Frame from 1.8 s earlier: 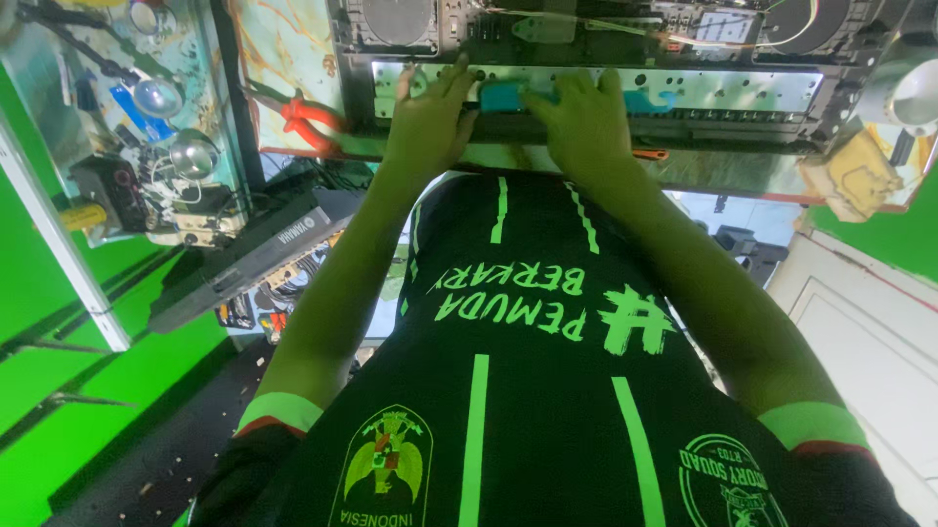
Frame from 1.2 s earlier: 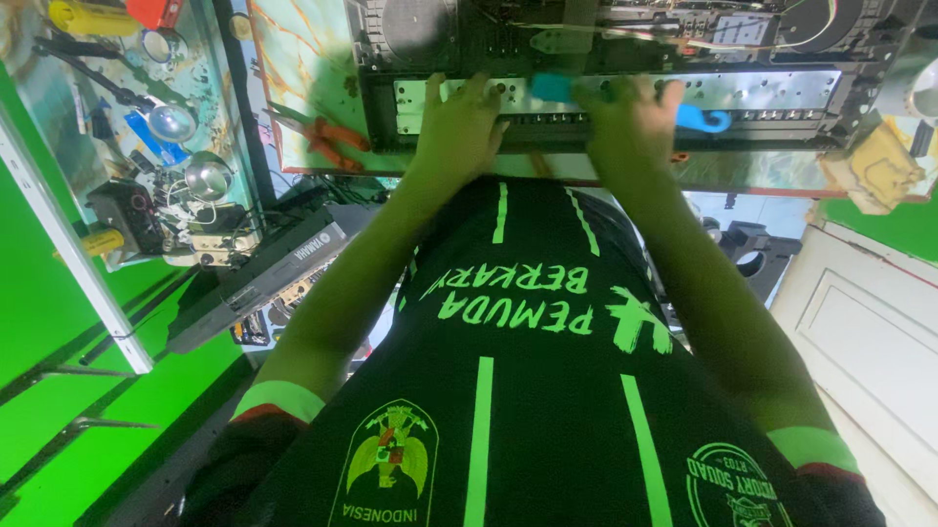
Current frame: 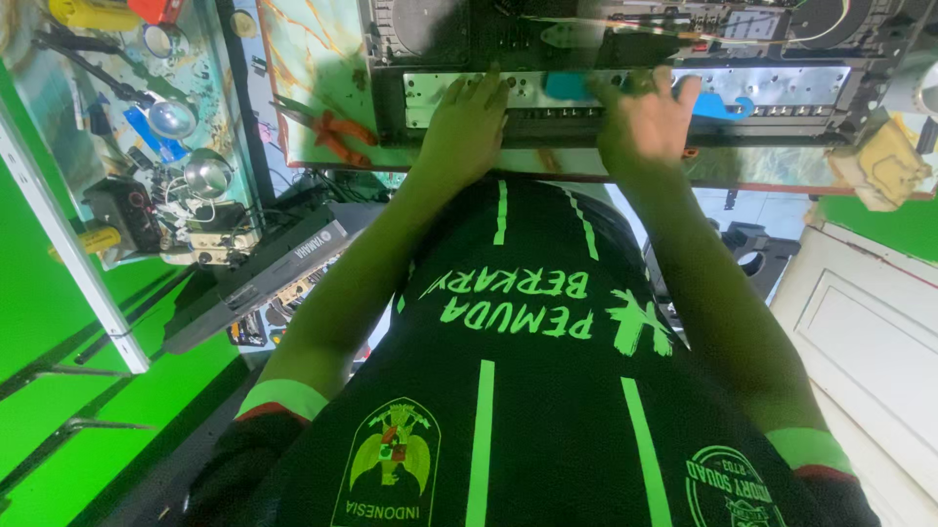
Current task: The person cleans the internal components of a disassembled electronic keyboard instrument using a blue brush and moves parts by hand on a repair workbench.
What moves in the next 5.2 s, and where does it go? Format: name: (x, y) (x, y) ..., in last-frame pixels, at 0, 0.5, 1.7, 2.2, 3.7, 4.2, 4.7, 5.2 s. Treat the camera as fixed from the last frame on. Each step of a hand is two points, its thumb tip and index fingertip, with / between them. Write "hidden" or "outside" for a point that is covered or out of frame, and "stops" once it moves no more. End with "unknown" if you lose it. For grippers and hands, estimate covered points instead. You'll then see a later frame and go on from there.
blue cleaning brush: (648, 97) (625, 114) (655, 96) (686, 97) (654, 101) (667, 84) (664, 101) (667, 83)
left hand: (506, 121)/(503, 80) (508, 138)/(511, 87) (543, 138)/(538, 92) (542, 137)/(547, 91) (540, 142)/(550, 94) (543, 143)/(549, 87) (542, 149)/(547, 92) (547, 137)/(540, 90)
right hand: (610, 114)/(583, 79) (586, 139)/(598, 100) (630, 126)/(606, 92) (648, 136)/(625, 86) (632, 124)/(599, 86) (637, 104)/(616, 67) (634, 108)/(606, 82) (631, 116)/(619, 68)

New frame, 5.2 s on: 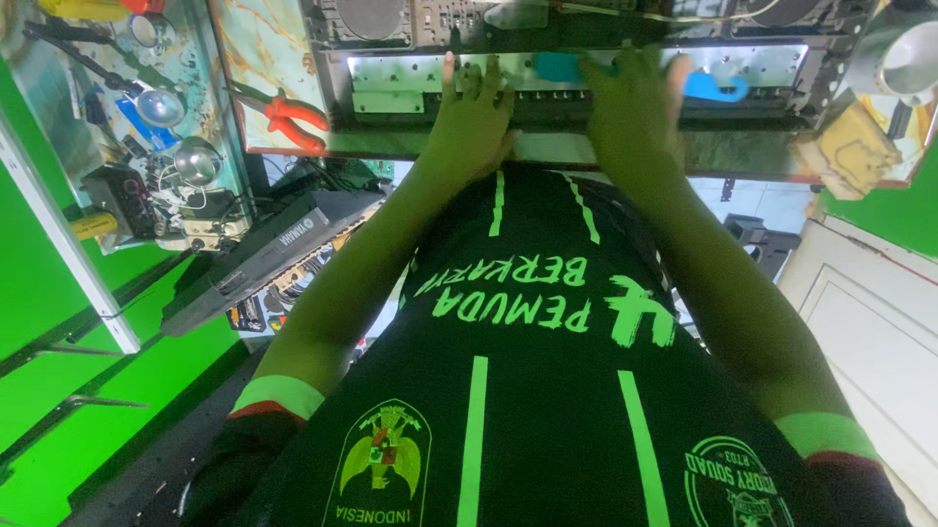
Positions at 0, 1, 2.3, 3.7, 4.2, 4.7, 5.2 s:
blue cleaning brush: (639, 78) (638, 81) (611, 61) (629, 62) (679, 53) (629, 36) (663, 48)
left hand: (518, 134)/(511, 84) (514, 125)/(516, 56) (483, 113)/(486, 60) (512, 101)/(515, 67) (519, 95)/(514, 64) (518, 103)/(521, 65) (521, 112)/(533, 62)
right hand: (603, 112)/(590, 62) (617, 114)/(589, 71) (590, 70)/(573, 53) (606, 86)/(577, 56) (624, 70)/(605, 41) (602, 86)/(587, 23) (616, 85)/(607, 33)

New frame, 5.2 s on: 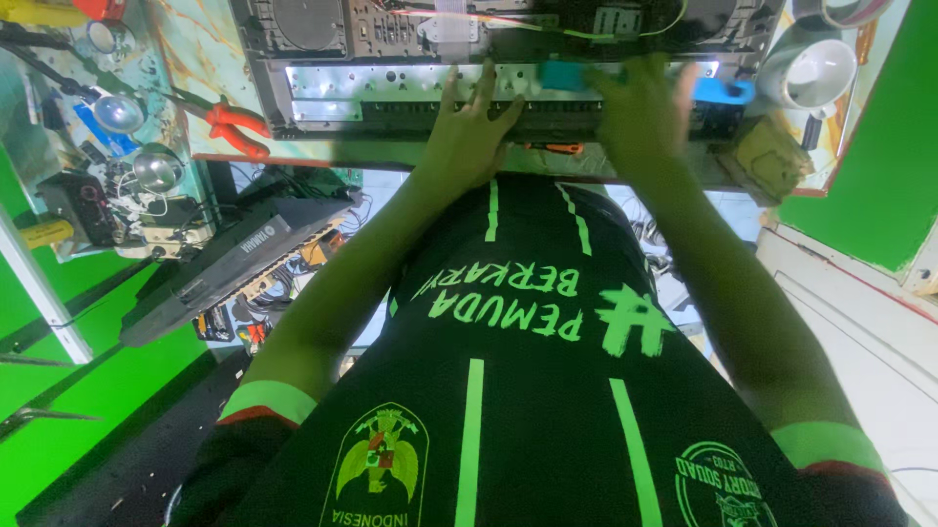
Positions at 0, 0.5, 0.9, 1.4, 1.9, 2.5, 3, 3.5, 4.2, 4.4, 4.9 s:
blue cleaning brush: (648, 83) (669, 91) (657, 96) (609, 86) (607, 87) (718, 86) (627, 62) (697, 63) (642, 58) (684, 75) (646, 82)
left hand: (510, 142)/(521, 94) (509, 142)/(521, 106) (494, 126)/(505, 100) (485, 115)/(495, 79) (491, 118)/(510, 62) (496, 123)/(517, 71) (514, 136)/(522, 82) (506, 93)/(532, 62) (508, 114)/(530, 82) (513, 109)/(535, 76) (513, 121)/(534, 81)
right hand: (602, 117)/(594, 68) (620, 106)/(599, 74) (602, 98)/(588, 74) (592, 105)/(565, 82) (576, 114)/(558, 86) (669, 105)/(657, 66) (617, 89)/(590, 61) (642, 98)/(628, 53) (613, 87)/(591, 59) (640, 97)/(622, 52) (621, 113)/(594, 73)

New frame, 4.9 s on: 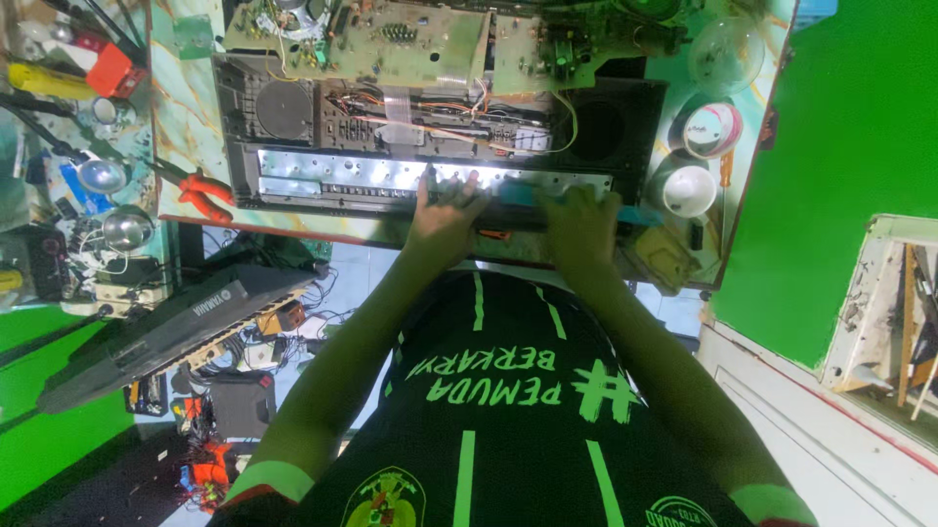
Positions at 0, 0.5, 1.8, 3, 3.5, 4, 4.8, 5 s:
blue cleaning brush: (579, 203) (565, 204) (580, 190) (590, 200) (593, 194) (611, 197) (630, 204) (589, 207)
left hand: (470, 222)/(489, 192) (468, 217)/(490, 182) (488, 221)/(498, 190) (502, 219)/(509, 186) (495, 220)/(496, 185) (475, 223)/(475, 200) (448, 187)/(460, 173) (455, 204)/(455, 181)
right hand: (560, 225)/(538, 192) (557, 220)/(538, 192) (562, 204)/(545, 183) (571, 205)/(562, 184) (565, 214)/(553, 189) (566, 189)/(585, 187) (581, 208)/(574, 192) (565, 210)/(580, 196)

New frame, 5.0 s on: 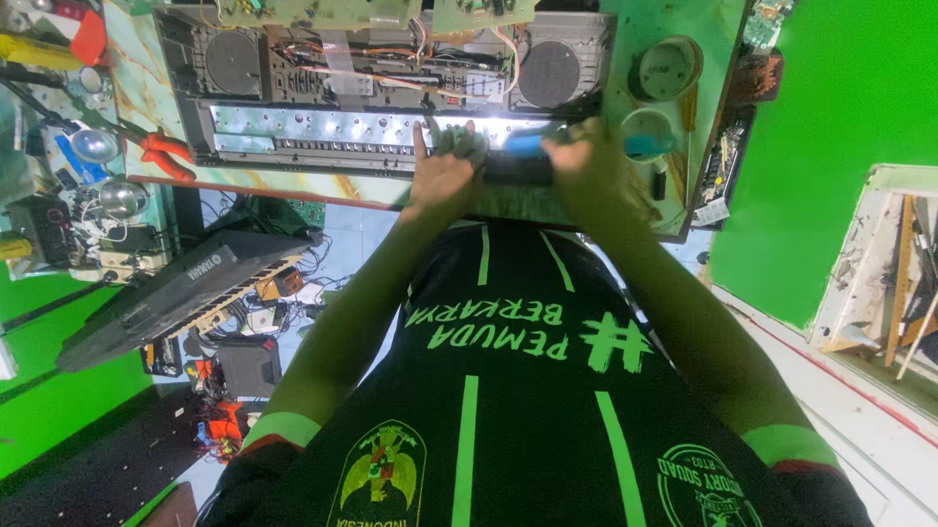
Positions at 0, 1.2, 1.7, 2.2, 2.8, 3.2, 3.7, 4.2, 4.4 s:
blue cleaning brush: (585, 145) (586, 138) (607, 143) (583, 166) (582, 188) (577, 172) (565, 173) (587, 166) (595, 157)
left hand: (445, 152)/(444, 125) (471, 159)/(484, 137) (475, 170)/(482, 152) (481, 167)/(484, 149) (495, 176)/(507, 146) (508, 177)/(528, 136) (519, 182)/(522, 131) (521, 180)/(522, 128) (525, 174)/(526, 124)
right hand: (559, 150)/(575, 135) (558, 137)/(575, 133) (556, 152)/(569, 151) (570, 173)/(557, 141) (596, 199)/(596, 180) (561, 195)/(574, 190) (556, 202)/(563, 181) (581, 187)/(582, 160) (586, 184)/(594, 151)

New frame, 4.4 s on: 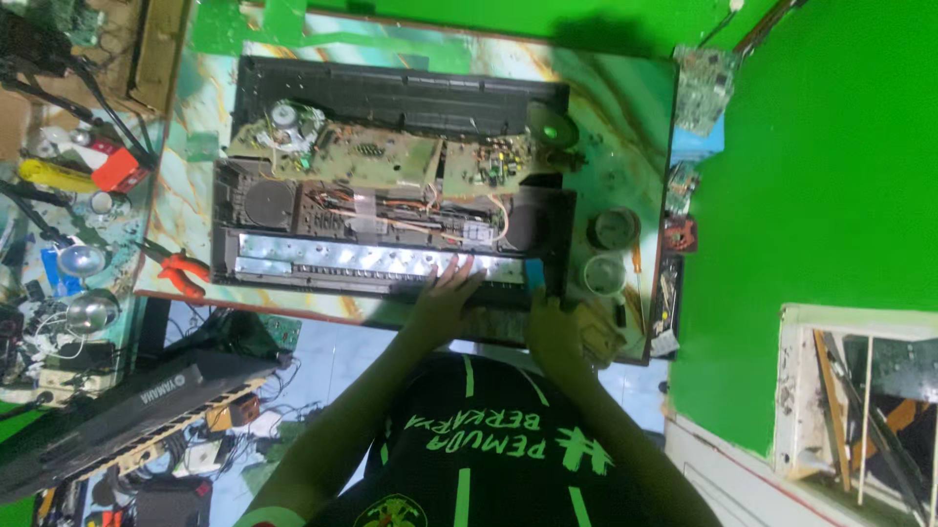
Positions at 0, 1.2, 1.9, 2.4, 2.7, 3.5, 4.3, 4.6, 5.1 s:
blue cleaning brush: (541, 299) (552, 294) (550, 303) (541, 306) (545, 307) (539, 303) (537, 297) (525, 298) (543, 318)
left hand: (482, 311)/(482, 271) (469, 302)/(478, 267) (481, 295)/(473, 264) (476, 299)/(465, 265) (476, 302)/(465, 268) (477, 304)/(469, 271) (476, 308)/(467, 275) (477, 315)/(469, 290) (410, 315)/(407, 279)
right hand: (535, 320)/(540, 294) (552, 305)/(560, 287) (549, 317)/(553, 300) (536, 329)/(544, 321) (541, 326)/(549, 312) (537, 309)/(546, 298) (542, 311)/(534, 289) (531, 306)/(497, 280) (528, 341)/(510, 311)

